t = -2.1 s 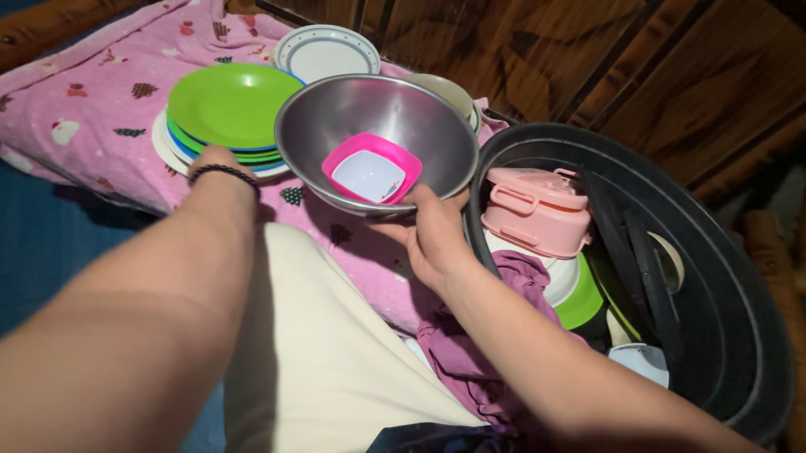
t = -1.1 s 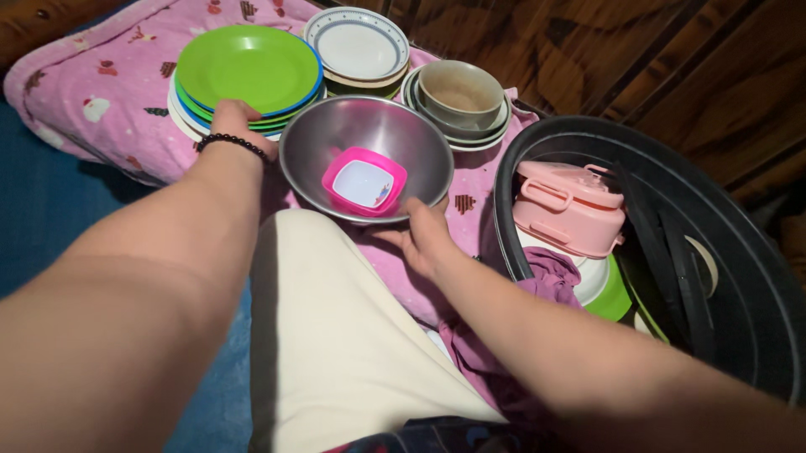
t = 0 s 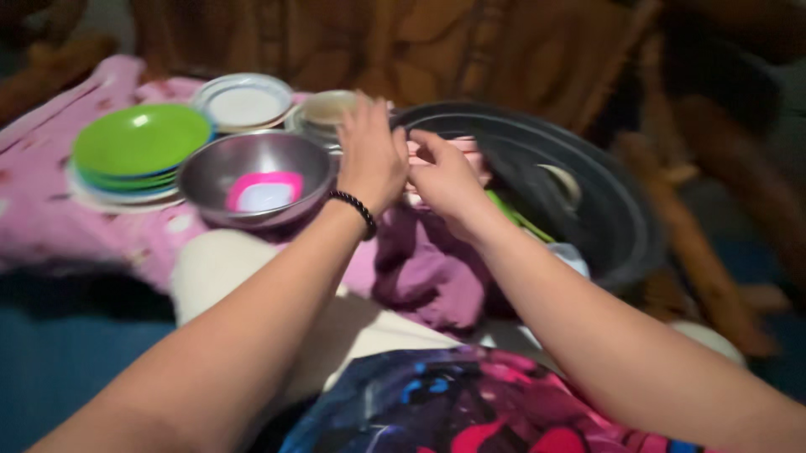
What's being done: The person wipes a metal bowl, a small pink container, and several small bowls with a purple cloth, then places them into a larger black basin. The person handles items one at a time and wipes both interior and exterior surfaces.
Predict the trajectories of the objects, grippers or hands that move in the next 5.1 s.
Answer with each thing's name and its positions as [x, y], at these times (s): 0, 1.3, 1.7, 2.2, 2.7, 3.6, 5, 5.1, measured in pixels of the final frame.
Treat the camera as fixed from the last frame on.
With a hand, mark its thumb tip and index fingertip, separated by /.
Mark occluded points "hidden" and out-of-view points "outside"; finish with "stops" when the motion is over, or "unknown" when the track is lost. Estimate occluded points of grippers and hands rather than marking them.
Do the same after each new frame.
purple cloth: [431, 271] [415, 280] [457, 241] [432, 255] [440, 272] [439, 281] [426, 250] [424, 253]
small white square dish: [568, 258] [508, 244] [506, 207] [511, 197] [508, 205] [512, 211] [529, 203] [534, 199]
left hand: [402, 131]/[379, 96] [426, 224]/[413, 210] [483, 127]/[469, 126] [536, 188]/[544, 174] [519, 189]/[524, 176] [513, 196]/[519, 187] [525, 245]/[547, 185] [514, 241]/[545, 188]
right hand: [405, 165]/[404, 139] [507, 257]/[518, 244] [527, 209]/[519, 192] [514, 221]/[509, 197] [524, 216]/[520, 192] [524, 220]/[516, 201] [542, 205]/[543, 193] [538, 203]/[534, 191]

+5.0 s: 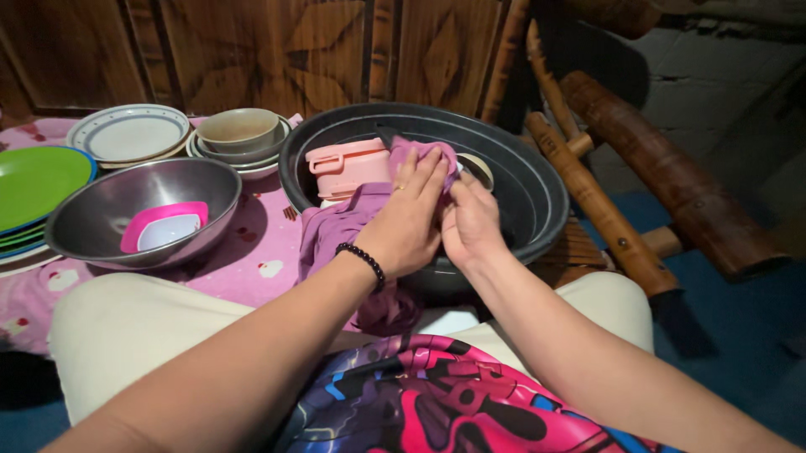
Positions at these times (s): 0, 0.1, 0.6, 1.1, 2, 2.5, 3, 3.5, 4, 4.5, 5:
purple cloth: [353, 239] [353, 243] [370, 275] [355, 241] [373, 273] [349, 249] [367, 277] [365, 258] [376, 274] [376, 282] [376, 275]
small white square dish: [451, 182] [455, 178] [417, 187] [427, 183] [445, 184] [445, 185] [432, 192] [419, 173] [436, 179] stops
left hand: [436, 215]/[442, 157] [428, 214]/[443, 161] [383, 191]/[384, 182] [463, 222]/[450, 195] [453, 224]/[444, 225] [453, 226]/[442, 230] [441, 232]/[430, 222] [382, 139]/[378, 127] [433, 167]/[441, 150] [439, 190]/[449, 166] [409, 150]/[424, 143]
right hand: [452, 179]/[450, 168] [447, 177]/[442, 167] [461, 168]/[449, 164] [467, 159]/[427, 175] [479, 162]/[444, 173] [480, 165]/[440, 176] [452, 163]/[421, 166] [454, 174]/[424, 160] [432, 191]/[423, 171] [426, 193]/[421, 169] [433, 191]/[423, 172]

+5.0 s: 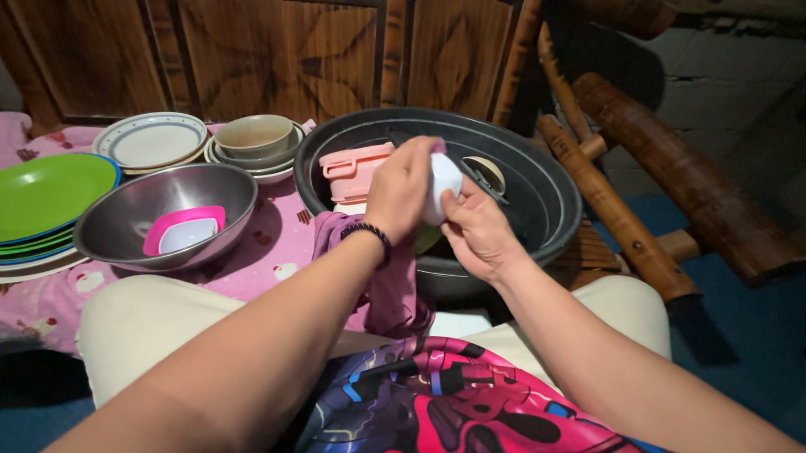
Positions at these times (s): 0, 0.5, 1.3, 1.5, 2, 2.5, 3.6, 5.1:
purple cloth: [388, 277] [362, 258] [408, 283] [411, 280] [415, 272] [412, 265] [407, 285] [392, 286]
small white square dish: [443, 184] [455, 164] [460, 162] [457, 179] [455, 175] [453, 171] [429, 152] [452, 199]
left hand: [421, 152]/[436, 145] [470, 184]/[452, 146] [468, 195]/[451, 162] [451, 201]/[435, 173] [459, 176]/[456, 154] [461, 176]/[461, 146] [444, 151]/[451, 178] [447, 227]/[463, 199]
right hand: [445, 193]/[435, 174] [478, 174]/[460, 159] [471, 180]/[458, 165] [479, 179]/[465, 168] [451, 188]/[440, 165] [457, 180]/[443, 167] [443, 184]/[425, 182] [503, 159]/[430, 175]

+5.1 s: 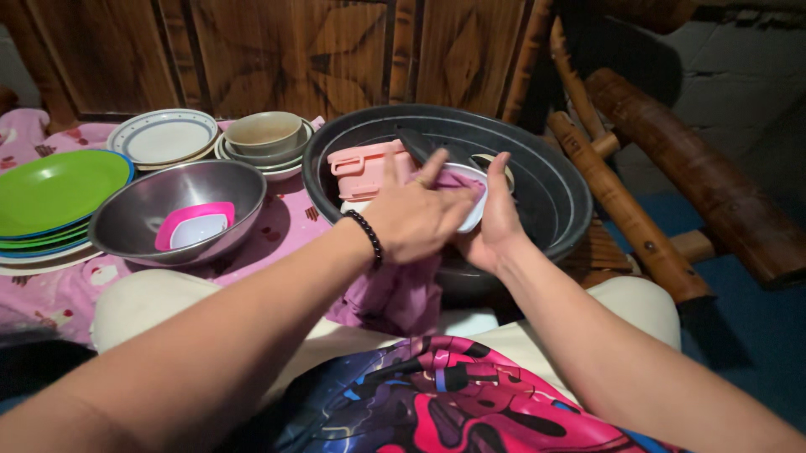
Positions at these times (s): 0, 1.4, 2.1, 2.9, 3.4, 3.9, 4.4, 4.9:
purple cloth: [397, 283] [415, 298] [414, 272] [408, 280] [429, 276] [415, 285] [411, 272] [418, 270]
small white square dish: [458, 195] [454, 199] [452, 190] [449, 180] [436, 168] [422, 182] [442, 192] [466, 194]
left hand: [453, 223]/[469, 196] [461, 244]/[463, 235] [455, 191]/[469, 154] [434, 159]/[440, 137] [442, 174]/[455, 175] [421, 183]/[421, 201] [426, 202]/[409, 199] [438, 151]/[432, 136]
right hand: [511, 155]/[437, 171] [481, 163]/[436, 164] [470, 183]/[456, 163] [465, 184]/[446, 168] [448, 191]/[433, 169] [426, 216]/[419, 209] [488, 158]/[432, 173] [507, 164]/[452, 170]

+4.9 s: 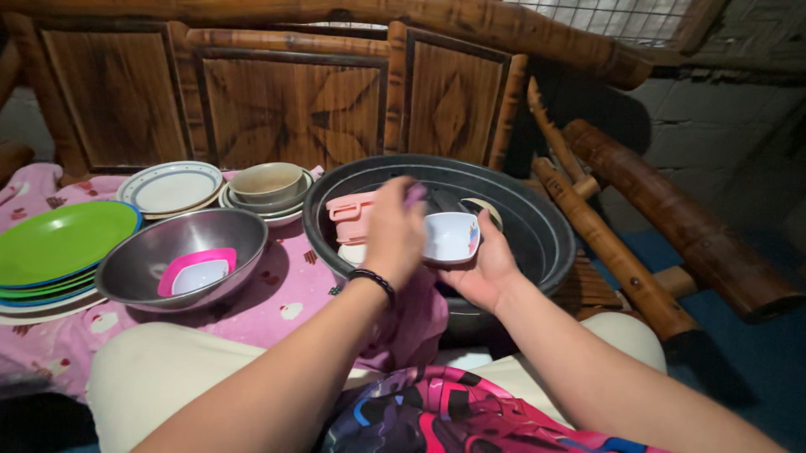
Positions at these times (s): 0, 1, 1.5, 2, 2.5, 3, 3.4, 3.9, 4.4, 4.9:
purple cloth: [409, 312] [390, 333] [390, 333] [390, 333] [390, 333] [390, 333] [390, 333] [396, 333] [421, 298] [425, 294]
small white square dish: [450, 238] [419, 223] [281, 237] [206, 251] [214, 269] [218, 274] [203, 276] stops
left hand: [421, 201]/[416, 188] [381, 202]/[389, 225] [242, 230]/[259, 234] [175, 248]/[172, 243] [190, 276]/[179, 271] [186, 269]/[181, 266] [272, 201]/[273, 196] [417, 262]/[399, 263] [444, 184]/[448, 196] [460, 188]/[454, 188]
right hand: [485, 210]/[436, 217] [445, 194]/[409, 199] [299, 206]/[291, 214] [212, 243]/[216, 248] [222, 276]/[235, 266] [223, 272]/[235, 263] [294, 216]/[290, 207] [431, 236]/[426, 232] [478, 202]/[482, 184] [479, 214]/[478, 196]

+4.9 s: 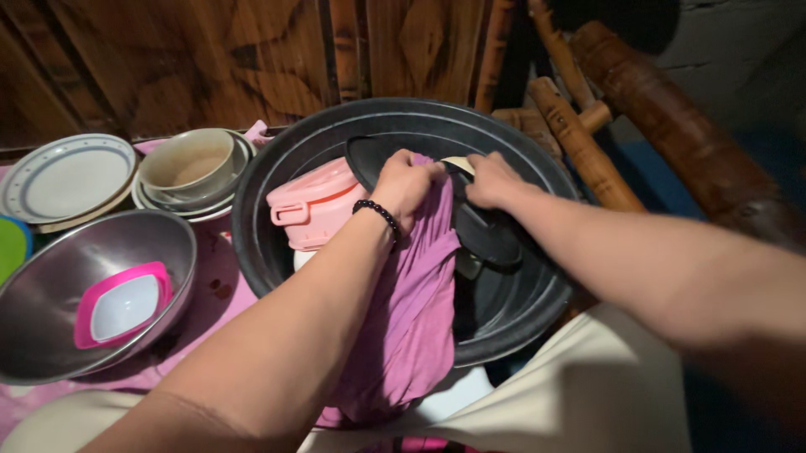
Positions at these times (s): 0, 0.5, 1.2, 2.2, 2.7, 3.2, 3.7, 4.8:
purple cloth: [405, 299] [408, 301] [385, 282] [378, 383] [379, 365] [377, 369] [380, 370] [325, 341]
small cream round bowl: [461, 167] [466, 167] [483, 142] [409, 225] [399, 227] [390, 224] [392, 225] [385, 210]
left hand: [442, 168]/[433, 166] [435, 174]/[430, 173] [384, 129]/[393, 125] [428, 326]/[438, 248] [426, 297]/[432, 290] [421, 295]/[428, 289] [429, 305]/[429, 294] [259, 204]/[248, 190]
right hand: [471, 189]/[469, 161] [473, 184]/[472, 157] [537, 116]/[493, 109] [469, 232]/[389, 238] [455, 240]/[380, 249] [444, 242]/[371, 253] [455, 244]/[386, 251] [429, 286]/[407, 243]

